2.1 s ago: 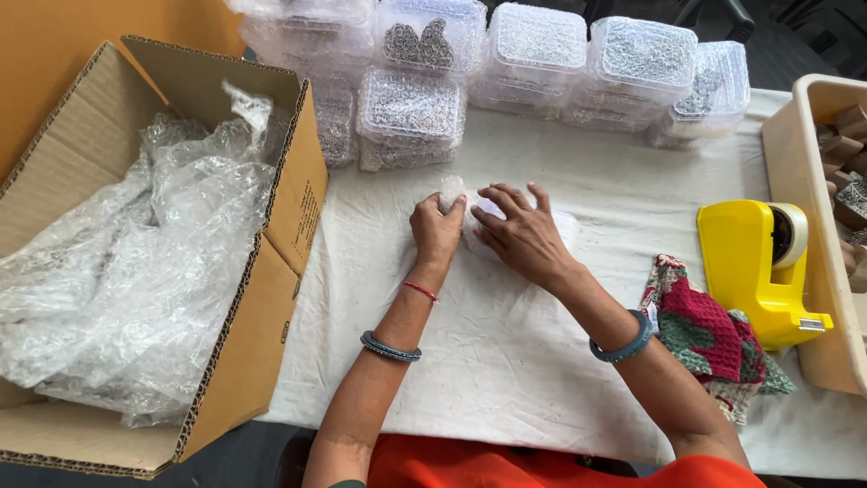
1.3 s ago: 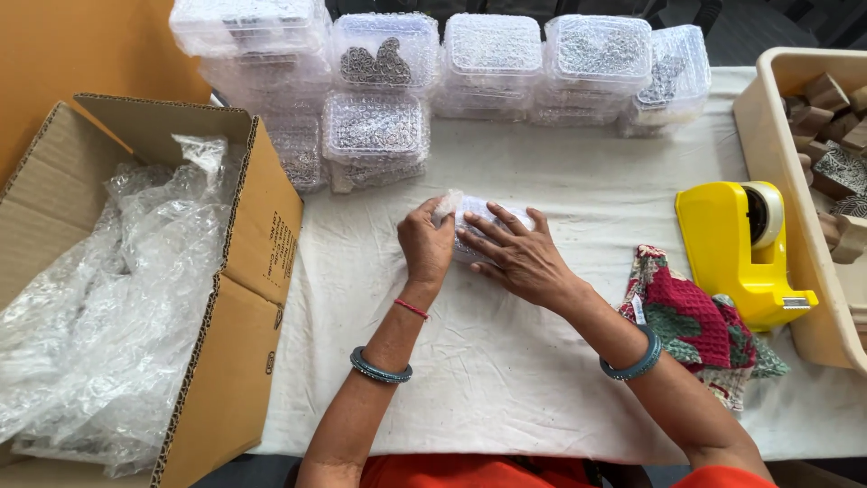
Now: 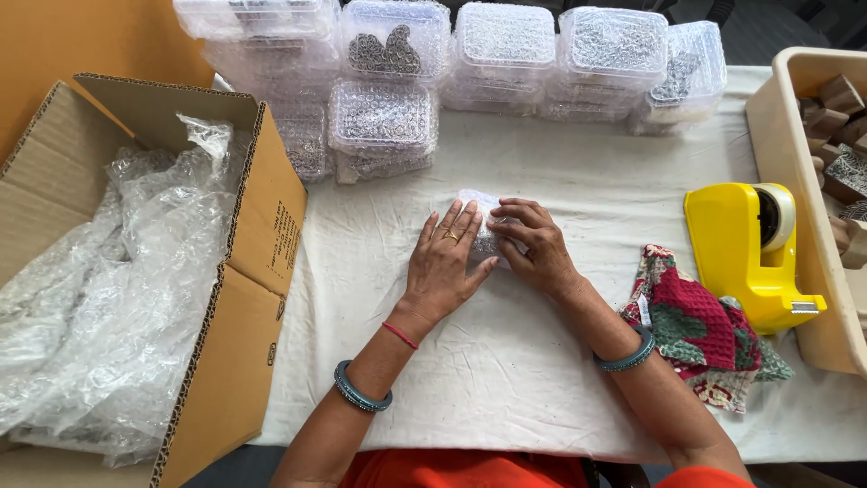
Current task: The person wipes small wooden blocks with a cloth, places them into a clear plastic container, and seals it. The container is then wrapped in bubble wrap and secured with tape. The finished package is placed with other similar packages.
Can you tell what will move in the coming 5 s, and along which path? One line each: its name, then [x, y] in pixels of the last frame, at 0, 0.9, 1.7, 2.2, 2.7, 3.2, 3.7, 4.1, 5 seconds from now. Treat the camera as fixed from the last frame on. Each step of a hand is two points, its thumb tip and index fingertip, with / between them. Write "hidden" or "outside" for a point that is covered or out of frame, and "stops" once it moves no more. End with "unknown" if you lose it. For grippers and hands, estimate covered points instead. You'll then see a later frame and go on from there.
small bubble-wrapped plastic container: [485, 228] [494, 225] [507, 229] [503, 227] [505, 227] [503, 226] [500, 226] [496, 225] [491, 223]
strip of clear tape: hidden hidden hidden [800, 265] [811, 254] [799, 332] [667, 282] [539, 234] [495, 213]
left hand: [496, 261]/[478, 213] [497, 269]/[479, 213] [486, 263]/[486, 216] [486, 261]/[485, 215] [487, 260]/[485, 215] [486, 261]/[485, 215] [476, 252]/[479, 214] [475, 249]/[473, 211] [481, 244]/[482, 204]
right hand: [500, 239]/[490, 224] [501, 237]/[499, 225] [849, 326]/[850, 314] [803, 293]/[806, 292] [841, 294]/[830, 300] [804, 341]/[808, 345] [811, 342]/[823, 347] [541, 243]/[543, 240] [492, 210]/[507, 203]

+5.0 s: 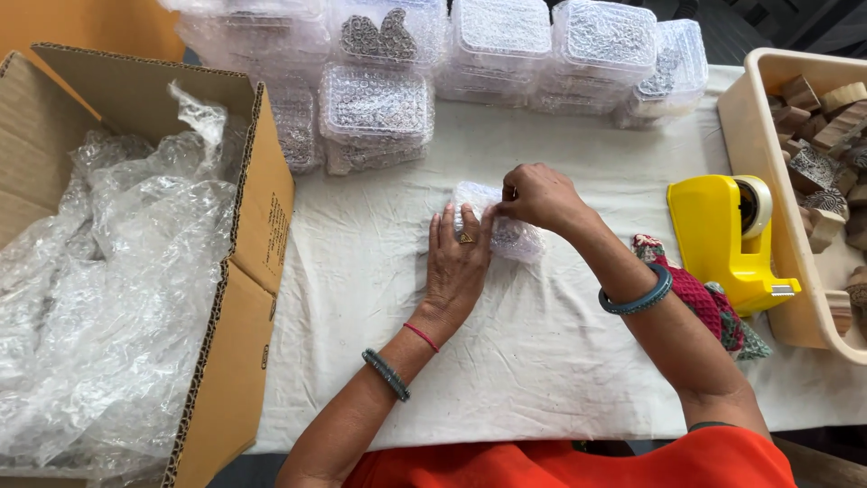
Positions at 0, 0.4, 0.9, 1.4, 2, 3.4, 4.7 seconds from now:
small bubble-wrapped plastic container: [496, 222] [495, 222] [500, 221] [506, 231] [520, 209] [509, 231] [495, 128]
strip of clear tape: [499, 211] [503, 211] [532, 203] hidden hidden hidden hidden
left hand: [486, 244]/[490, 204] [480, 245]/[487, 207] [486, 246]/[489, 207] [488, 254]/[479, 211] [465, 201]/[459, 182] [436, 199]/[443, 177] [439, 199]/[450, 189]
right hand: [496, 208]/[510, 201] [502, 215]/[519, 205] [556, 212]/[578, 212] [537, 218]/[540, 211] [550, 238]/[572, 187] [528, 279]/[554, 195] [535, 138]/[527, 143]

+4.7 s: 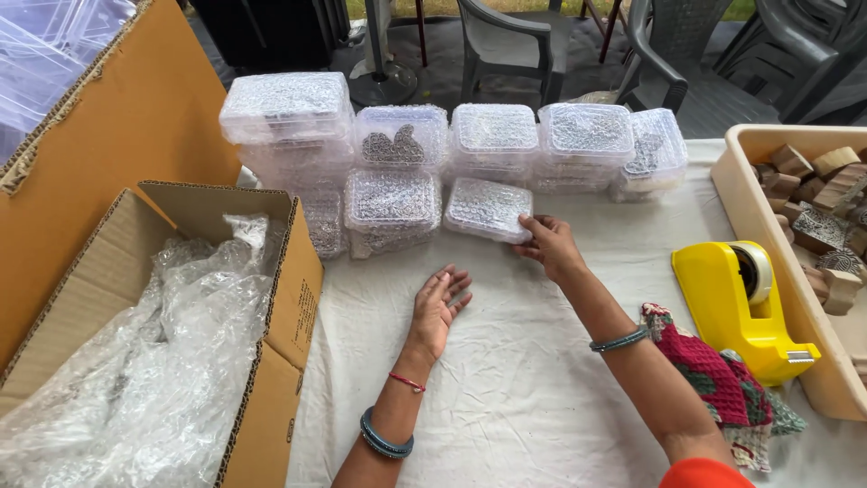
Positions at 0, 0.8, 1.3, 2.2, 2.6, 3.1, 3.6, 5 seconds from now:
small bubble-wrapped plastic container: [488, 210] [704, 117] [754, 141] [724, 160] [718, 166] [698, 163] [701, 161] [689, 170]
beige tray of wooden blocks: [813, 244] [813, 244] [813, 244] [813, 244] [813, 244] outside outside outside
left hand: [440, 276]/[451, 266] [453, 281]/[464, 275] [453, 277]/[466, 271] [641, 234]/[653, 177] [680, 238]/[695, 193] [675, 192]/[701, 168] [672, 195]/[704, 172] [751, 224]/[730, 225]
right hand: [523, 216]/[519, 220] [747, 138]/[742, 140] [756, 159]/[814, 164] [721, 172]/[758, 174] [722, 179]/[758, 187] [728, 219]/[756, 208] [743, 233]/[762, 212] outside

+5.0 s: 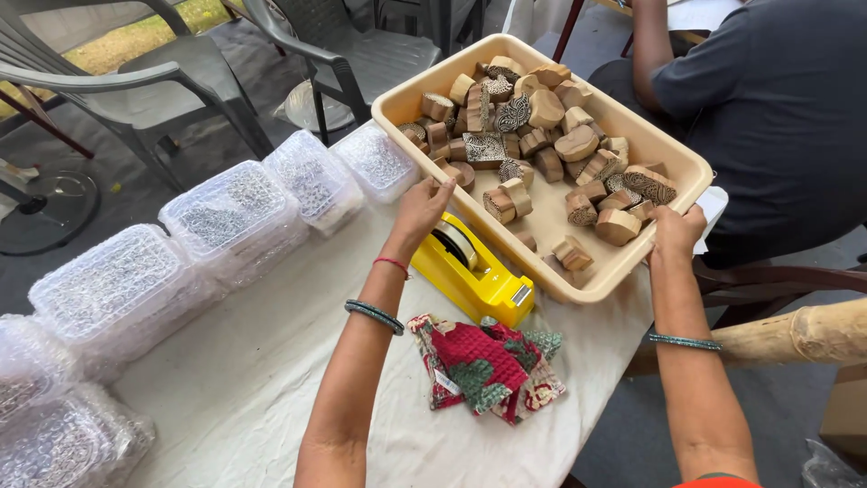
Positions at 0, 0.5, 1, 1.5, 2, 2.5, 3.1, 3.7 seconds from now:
small bubble-wrapped plastic container: [377, 161] [377, 161] [377, 161] [383, 165] [374, 179] stops
left hand: [452, 180]/[444, 185] [456, 197]/[442, 191] [349, 374]/[345, 353] [319, 459]/[314, 429] [319, 468]/[319, 440] [321, 472]/[321, 444] [326, 466]/[326, 440] [318, 456]/[319, 427]
right hand: [650, 206]/[669, 196] [665, 194]/[674, 176] [486, 248]/[487, 237] [396, 203]/[405, 178] [332, 167]/[347, 154] [340, 159]/[346, 157] [354, 166]/[360, 160] [558, 160]/[557, 155]

